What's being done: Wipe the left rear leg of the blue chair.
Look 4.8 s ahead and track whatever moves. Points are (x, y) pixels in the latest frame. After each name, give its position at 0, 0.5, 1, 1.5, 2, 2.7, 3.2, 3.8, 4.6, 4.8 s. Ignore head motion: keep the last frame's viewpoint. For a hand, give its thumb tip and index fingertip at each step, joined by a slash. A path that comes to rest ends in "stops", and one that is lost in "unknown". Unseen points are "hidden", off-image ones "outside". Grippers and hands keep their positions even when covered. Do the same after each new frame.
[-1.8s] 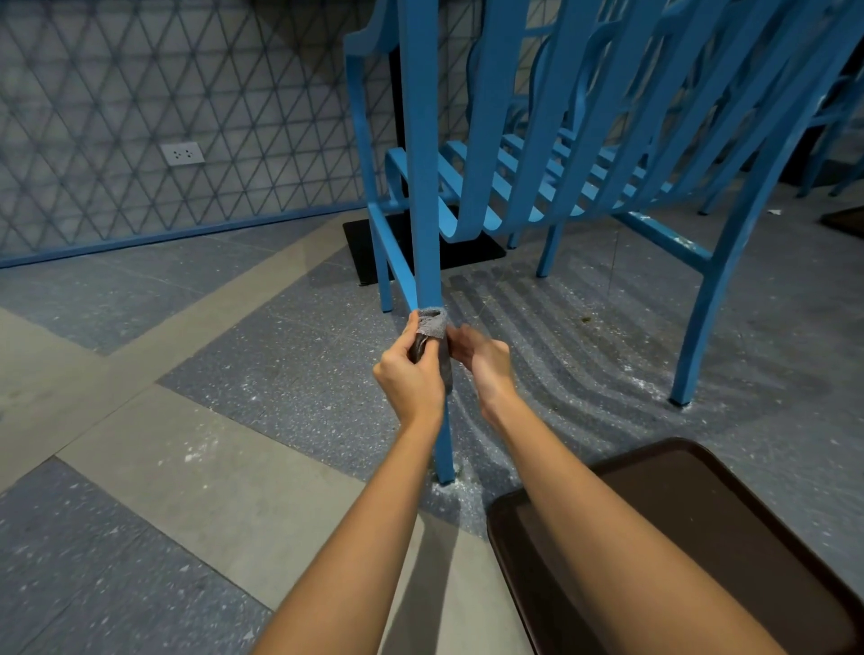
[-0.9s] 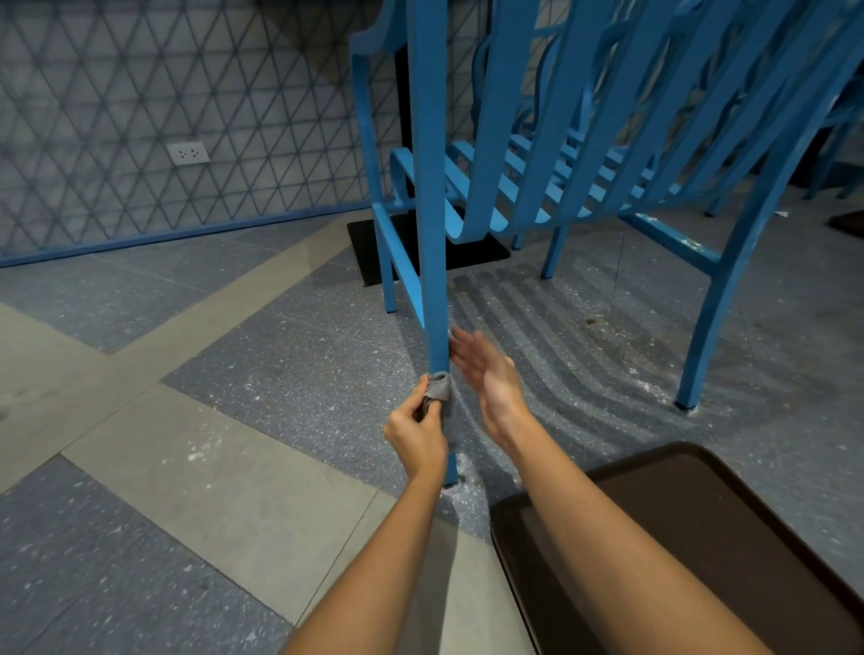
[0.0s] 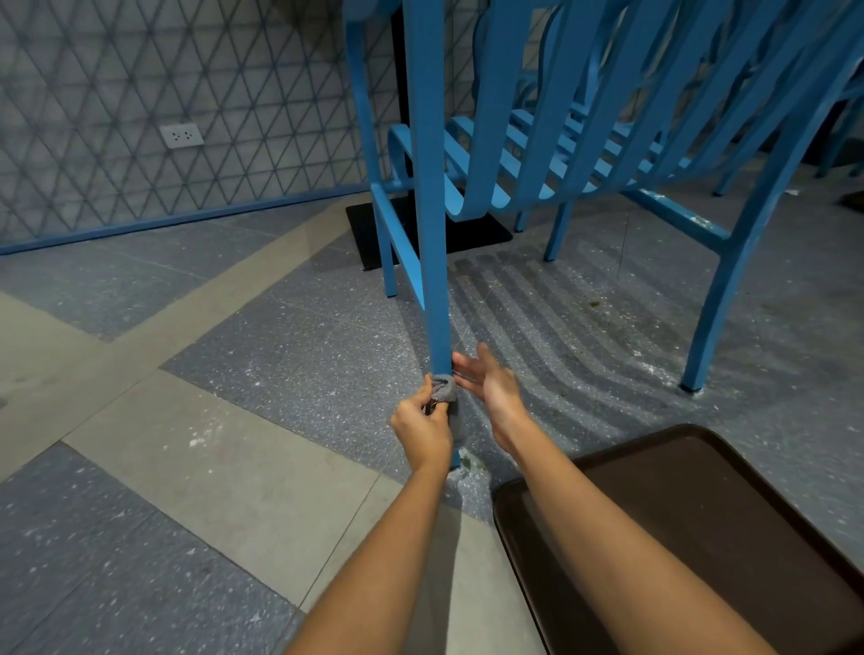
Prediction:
gray cleaning cloth: (443, 392) (442, 376) (449, 423) (451, 453) (451, 444) (453, 459) (460, 471) (442, 468) (417, 439) (425, 437)
left hand: (444, 400)/(428, 380) (444, 386)/(423, 366) (447, 427)/(432, 406) (441, 439)/(430, 420) (444, 440)/(435, 417) (447, 450)/(439, 430) (462, 452)/(450, 449) (429, 449)/(418, 436) (386, 428)/(375, 412) (395, 411)/(396, 416)
right hand: (480, 345)/(447, 356) (478, 341)/(447, 357) (481, 345)/(450, 361) (488, 353)/(457, 363) (480, 389)/(451, 409) (474, 387)/(451, 410) (477, 387)/(451, 409) (471, 423)/(470, 428) (435, 389)/(430, 410) (438, 381)/(430, 400)

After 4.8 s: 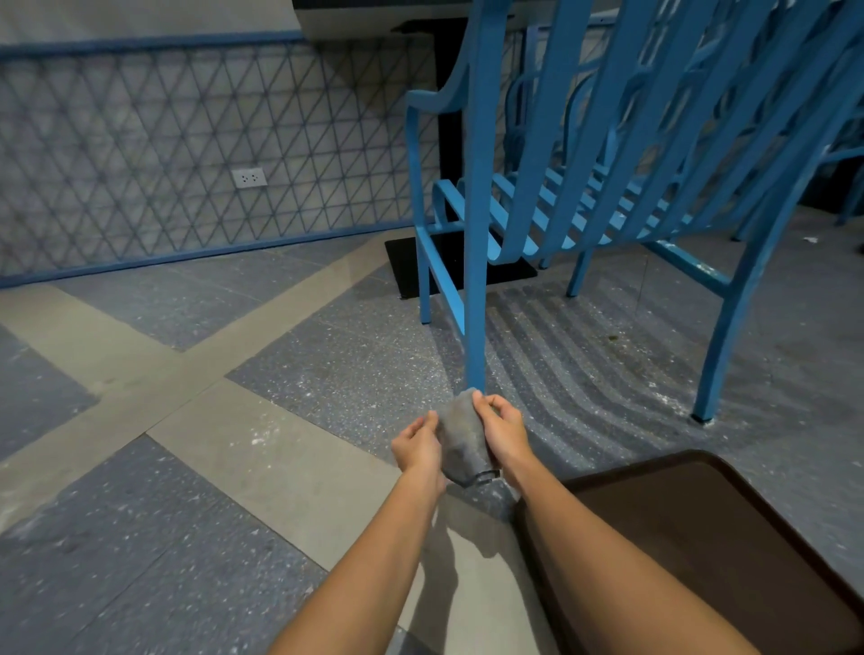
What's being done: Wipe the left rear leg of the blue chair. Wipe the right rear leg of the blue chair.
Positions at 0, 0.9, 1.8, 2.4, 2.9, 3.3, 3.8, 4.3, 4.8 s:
gray cleaning cloth: (462, 439) (469, 349) outside hidden hidden outside outside outside outside
left hand: (438, 416)/(437, 421) (455, 331)/(472, 343) outside unknown
right hand: (474, 392)/(467, 408) (480, 333)/(462, 365) outside unknown

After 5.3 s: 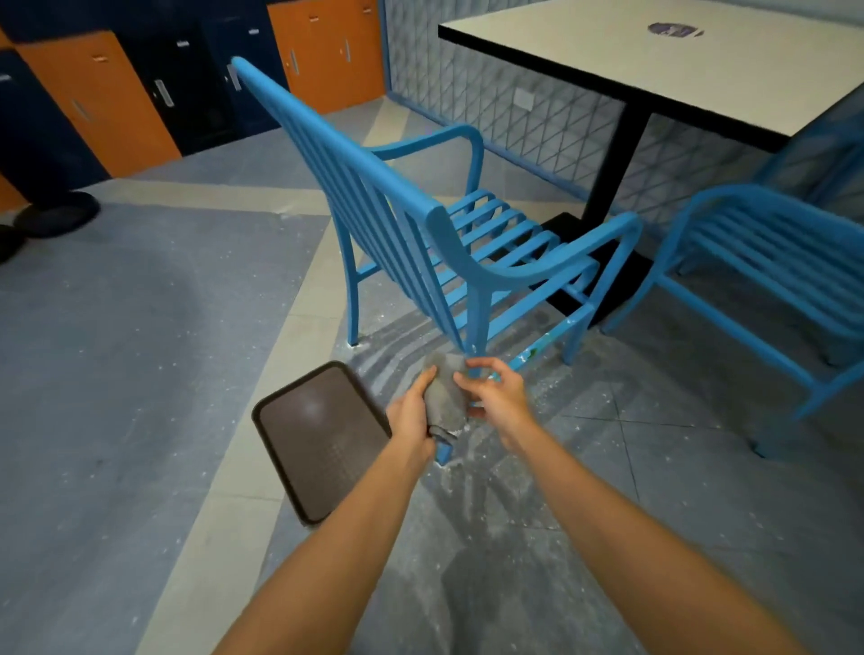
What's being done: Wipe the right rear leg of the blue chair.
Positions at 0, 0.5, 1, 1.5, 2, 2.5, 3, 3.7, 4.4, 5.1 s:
gray cleaning cloth: (445, 397) (439, 395) (450, 370) (466, 359) (463, 377) (465, 336) (461, 361) (459, 394) (464, 389) (453, 410)
left hand: (444, 369)/(444, 381) (434, 372)/(442, 373) (439, 355)/(441, 356) (476, 355)/(466, 335) (473, 380)/(465, 361) (471, 335)/(462, 316) (469, 360)/(463, 341) (468, 390)/(462, 372) (470, 385)/(463, 368) (460, 405)/(454, 389)
right hand: (452, 377)/(462, 367) (464, 372)/(472, 372) (499, 343)/(499, 336) (494, 351)/(489, 340) (487, 348)/(486, 335) (489, 339)/(483, 329) (491, 339)/(486, 327) (486, 367)/(481, 361) (485, 371)/(479, 367) (489, 380)/(485, 372)

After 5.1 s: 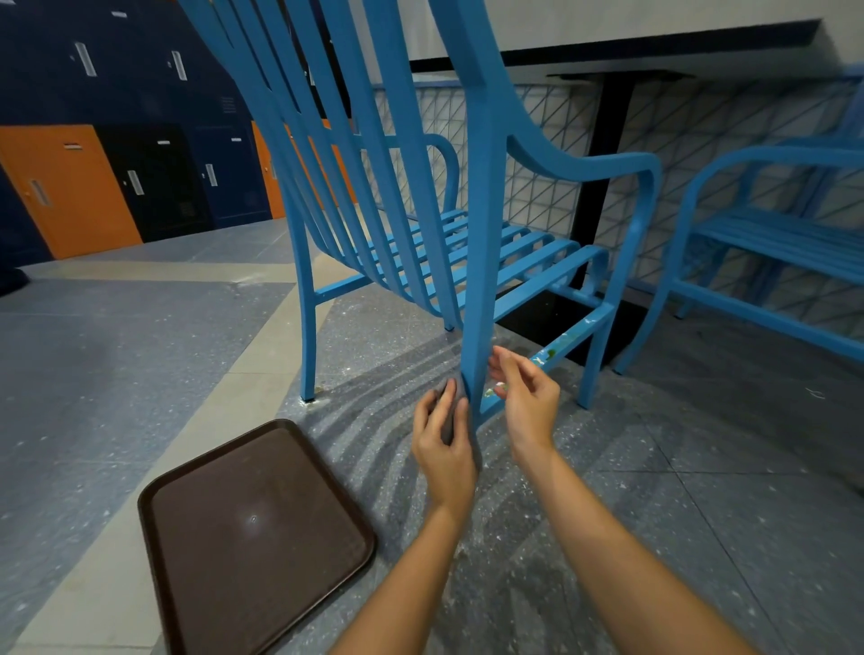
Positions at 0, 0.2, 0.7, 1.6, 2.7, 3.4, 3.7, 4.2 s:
gray cleaning cloth: (452, 412) (460, 388) (444, 458) (450, 478) (436, 517) (455, 508) (441, 538) (428, 534)
left hand: (462, 402)/(451, 376) (469, 381)/(456, 358) (458, 447)/(449, 426) (453, 465)/(442, 441) (437, 504)/(430, 488) (451, 499)/(439, 477) (438, 526)/(426, 506) (428, 523)/(414, 507)
right hand: (504, 355)/(496, 349) (498, 376)/(492, 370) (489, 392)/(485, 382) (473, 444)/(462, 436) (474, 454)/(468, 438) (473, 493)/(454, 512) (461, 499)/(447, 505) (464, 495)/(444, 503)

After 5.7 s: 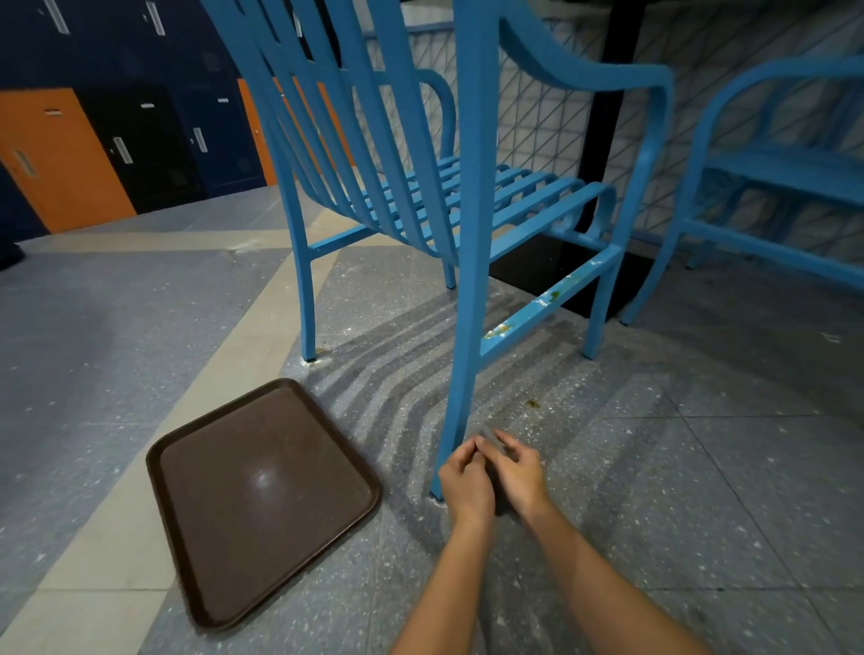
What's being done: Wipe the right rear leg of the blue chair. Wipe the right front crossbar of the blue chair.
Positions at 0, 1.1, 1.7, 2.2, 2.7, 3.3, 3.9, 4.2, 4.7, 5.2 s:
gray cleaning cloth: (493, 475) (497, 327) (493, 337) (515, 315) (508, 319) (524, 310) (513, 321) (520, 316) (531, 308) (541, 300)
left hand: (481, 453)/(488, 438) (475, 327)/(459, 308) (474, 340)/(472, 326) (489, 380)/(465, 337) (523, 371)/(508, 313) (516, 369)/(502, 316) stops
right hand: (476, 441)/(477, 433) (483, 329)/(475, 301) (503, 348)/(485, 328) (531, 321)/(516, 300) (517, 322)/(498, 301) (545, 318)/(524, 299) (532, 344)/(505, 322) (555, 321)/(529, 296) (555, 307)/(531, 286) (560, 310)/(538, 289)

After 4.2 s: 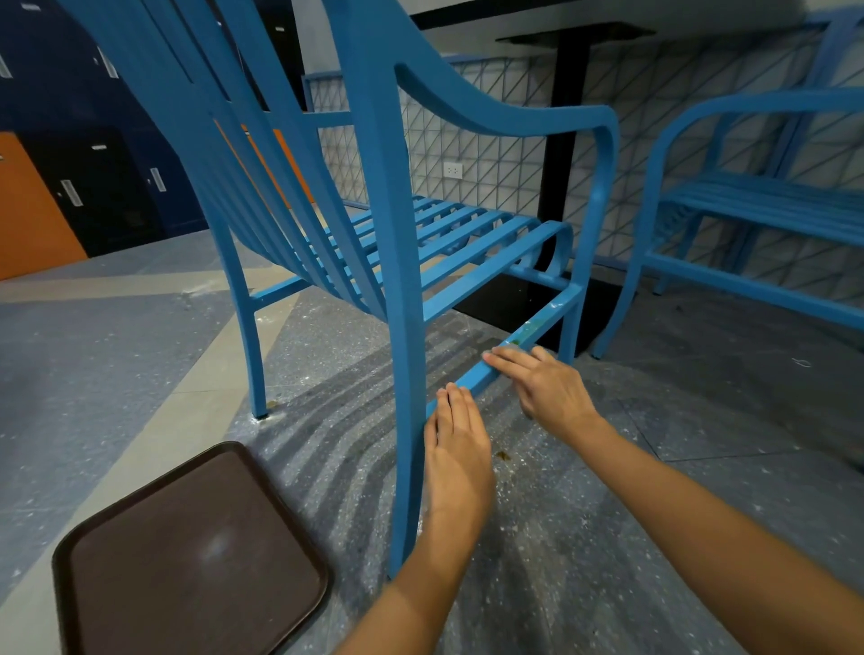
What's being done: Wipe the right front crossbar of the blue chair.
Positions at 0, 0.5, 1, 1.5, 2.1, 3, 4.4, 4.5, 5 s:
gray cleaning cloth: (476, 373) (488, 361) (500, 351) (518, 334) (517, 336) (529, 327) (554, 300) (544, 310) (554, 300)
left hand: (473, 433)/(455, 379) (474, 432)/(454, 378) (472, 434)/(456, 378) (472, 429)/(460, 380) (504, 398)/(496, 346) (488, 376)/(504, 348) (505, 369)/(530, 316) stops
right hand: (515, 375)/(485, 348) (514, 359)/(487, 336) (520, 362)/(496, 339) (530, 334)/(507, 319) (525, 340)/(511, 330) (536, 327)/(521, 318) (568, 301)/(549, 286) (559, 313)/(539, 296) (569, 304)/(551, 284)

